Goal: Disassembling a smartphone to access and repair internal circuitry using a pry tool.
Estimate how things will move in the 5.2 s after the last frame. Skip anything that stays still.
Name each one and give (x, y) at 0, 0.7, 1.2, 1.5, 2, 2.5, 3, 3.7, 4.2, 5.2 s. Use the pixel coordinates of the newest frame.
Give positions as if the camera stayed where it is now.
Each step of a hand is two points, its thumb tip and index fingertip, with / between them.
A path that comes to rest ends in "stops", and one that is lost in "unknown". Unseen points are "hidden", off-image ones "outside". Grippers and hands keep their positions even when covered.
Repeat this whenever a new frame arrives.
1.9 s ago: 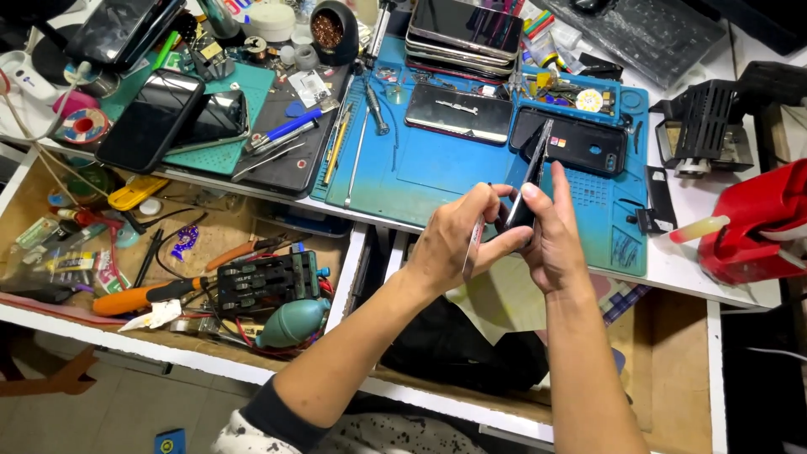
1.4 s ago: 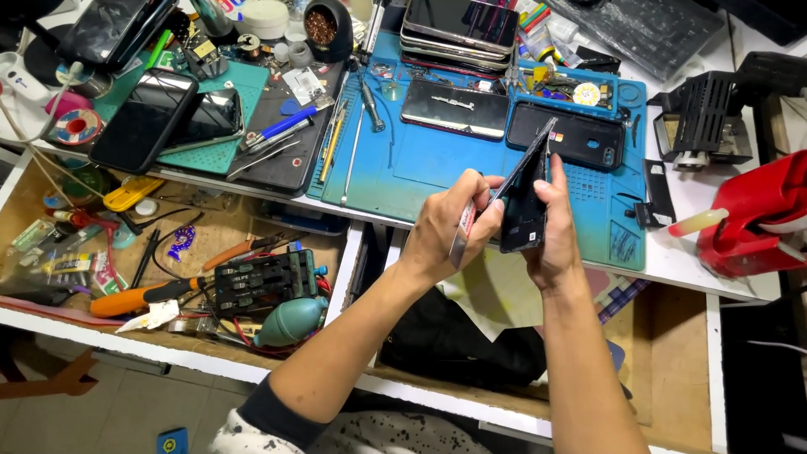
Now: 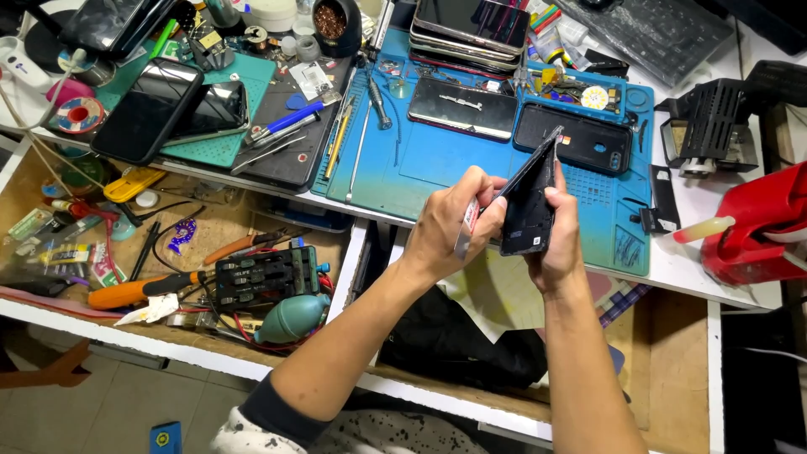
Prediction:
left hand: (504, 199)/(482, 206) (500, 199)/(479, 206) (497, 197)/(479, 206) (498, 198)/(481, 208) (496, 199)/(477, 208) (492, 200)/(474, 209) (492, 200)/(473, 209) (501, 217)/(480, 226) stops
right hand: (550, 187)/(554, 154) (545, 188)/(551, 149) (546, 194)/(538, 163) (545, 193)/(534, 162) (542, 192)/(527, 166) (539, 192)/(523, 165) (537, 193)/(520, 165) (529, 190)/(520, 166) (527, 188)/(509, 168) (529, 188)/(514, 163)

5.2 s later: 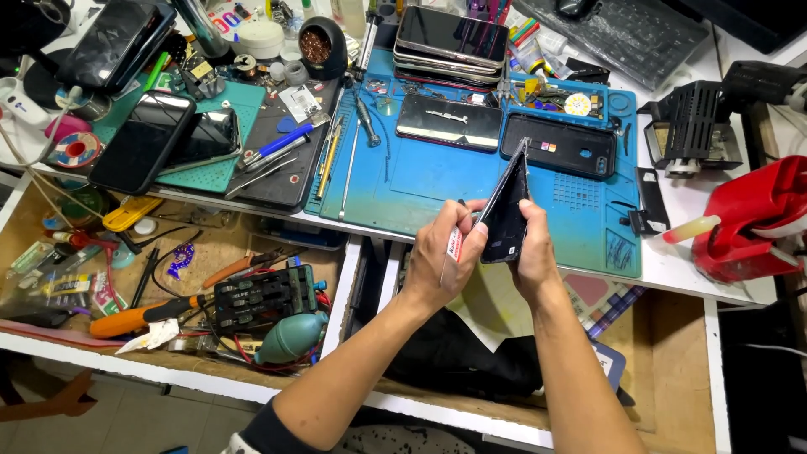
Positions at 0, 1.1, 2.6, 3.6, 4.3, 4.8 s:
black smartphone with loose back cover: (506, 206) (494, 195) (489, 197) (493, 195) (497, 200) (506, 203)
flat metal pry tool with red label: (450, 253) (437, 232) (508, 105) (496, 116) (514, 125) (518, 139)
left hand: (483, 226)/(466, 236) (473, 201)/(474, 201) (529, 129)/(520, 149) (519, 132)/(512, 145) (520, 136)/(500, 158) (529, 142)/(510, 162)
right hand: (516, 198)/(501, 173) (491, 206)/(537, 175) (487, 205)/(537, 173) (478, 206)/(542, 172) (484, 203)/(545, 171) (491, 203)/(546, 170)

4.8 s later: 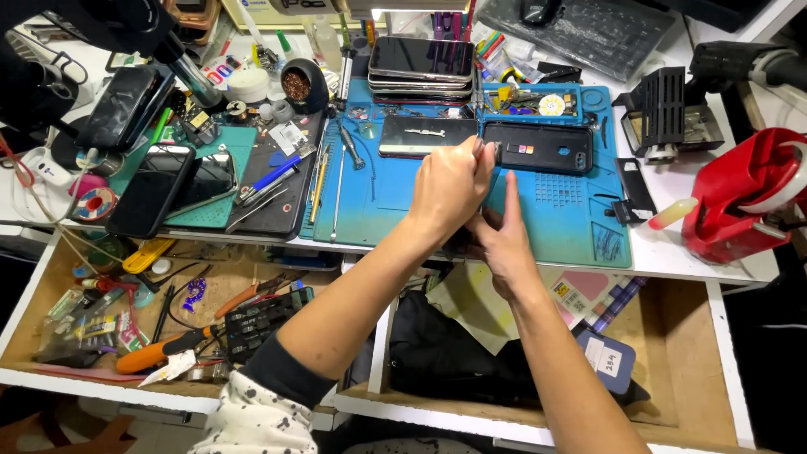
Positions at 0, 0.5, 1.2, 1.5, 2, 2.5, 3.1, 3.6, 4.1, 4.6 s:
black smartphone with loose back cover: (477, 207) (472, 205) (466, 198) (466, 200) (472, 201) (472, 202) (473, 200) (473, 199) (472, 201) (460, 207)
flat metal pry tool with red label: (478, 146) (480, 141) (452, 119) (453, 126) (463, 157) (466, 138) (471, 125) hidden hidden hidden
left hand: (488, 148)/(475, 168) (487, 138)/(475, 156) (471, 133)/(464, 153) (473, 136)/(467, 155) (476, 142)/(463, 166) (479, 130)/(465, 153) (480, 123)/(470, 142) (481, 122)/(473, 136) (481, 117)/(474, 129) (488, 57)/(473, 78)
right hand: (460, 209)/(514, 171) (462, 204)/(512, 174) (456, 212)/(513, 176) (452, 215)/(504, 175) (455, 210)/(496, 176) (450, 206)/(491, 167) (455, 204)/(496, 172) (457, 202)/(497, 173) (453, 202)/(494, 170) (445, 225)/(483, 174)

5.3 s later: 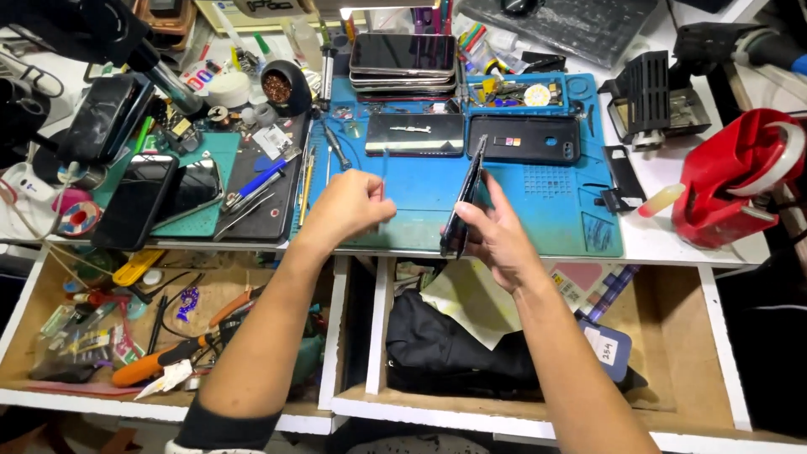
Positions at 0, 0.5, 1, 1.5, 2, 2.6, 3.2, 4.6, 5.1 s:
black smartphone with loose back cover: (464, 197) (460, 193) (442, 209) (442, 217) (456, 229) stops
left hand: (392, 210)/(372, 217) (401, 175)/(385, 164) (445, 223)/(414, 166) (446, 237)/(410, 166) (462, 255)/(424, 174) (464, 254)/(426, 172) (465, 255)/(430, 173) (463, 253)/(430, 174) (461, 247)/(418, 172)
right hand: (457, 208)/(486, 173) (447, 218)/(472, 162) (444, 230)/(460, 170) (455, 216)/(488, 154) (476, 202)/(498, 152) (471, 201)/(482, 155) (479, 205)/(472, 165) (479, 203)/(470, 168) (457, 198)/(489, 146)

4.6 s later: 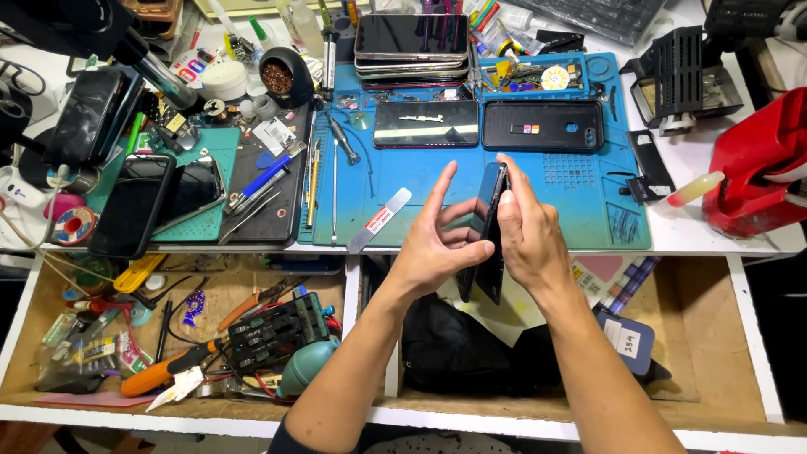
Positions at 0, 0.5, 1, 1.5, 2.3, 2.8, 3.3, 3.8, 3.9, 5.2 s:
black smartphone with loose back cover: (485, 228) (481, 227) (453, 197) (460, 204) (446, 209) (454, 216) (449, 215) (454, 214) (456, 219) (476, 237)
left hand: (493, 252)/(452, 167) (491, 246)/(439, 165) (451, 204)/(399, 165) (449, 200)/(409, 171) (442, 205)/(422, 169) (445, 225)/(433, 160) (438, 214)/(420, 155) (430, 211)/(436, 159) (432, 213)/(442, 163) (462, 214)/(460, 169)
right hand: (511, 199)/(497, 161) (492, 196)/(520, 137) (479, 225)/(517, 143) (499, 211)/(521, 143) (491, 219)/(518, 150) (469, 265)/(480, 169) (498, 212)/(484, 159) (474, 250)/(492, 148) (471, 255)/(494, 148) (503, 229)/(500, 157)

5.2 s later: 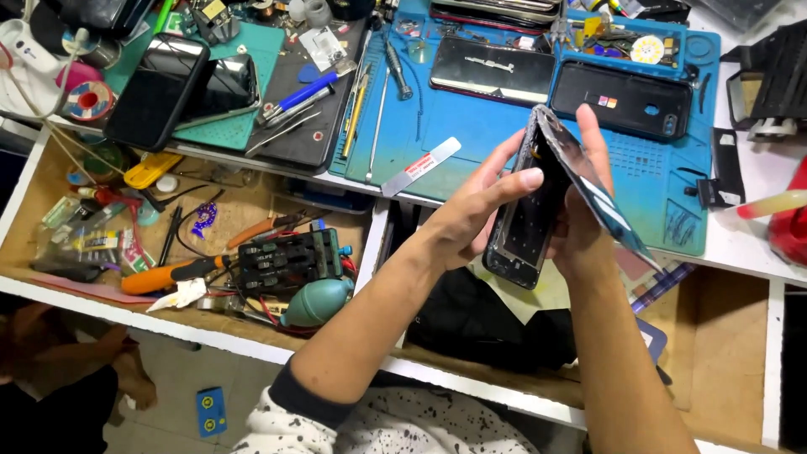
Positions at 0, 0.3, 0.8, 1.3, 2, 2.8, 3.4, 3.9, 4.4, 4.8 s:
black smartphone with loose back cover: (536, 202) (550, 201) (563, 200) (562, 200) (570, 200) (554, 203) (560, 186) (561, 175) (555, 175) (563, 172)
left hand: (538, 171)/(536, 124) (551, 181)/(560, 134) (557, 186)/(533, 137) (552, 191)/(533, 145) (558, 184)/(539, 145) (541, 169)/(553, 145) (524, 182)/(541, 166) (571, 187)/(559, 132) (566, 178)/(555, 135) (570, 192)/(556, 138)
right hand: (577, 198)/(580, 120) (607, 172)/(579, 116) (618, 160)/(584, 127) (613, 152)/(587, 121) (619, 141)/(565, 123) (580, 158)/(584, 132) (561, 162)/(608, 136) (549, 162)/(624, 137) (551, 161)/(630, 135) (564, 157)/(645, 135)

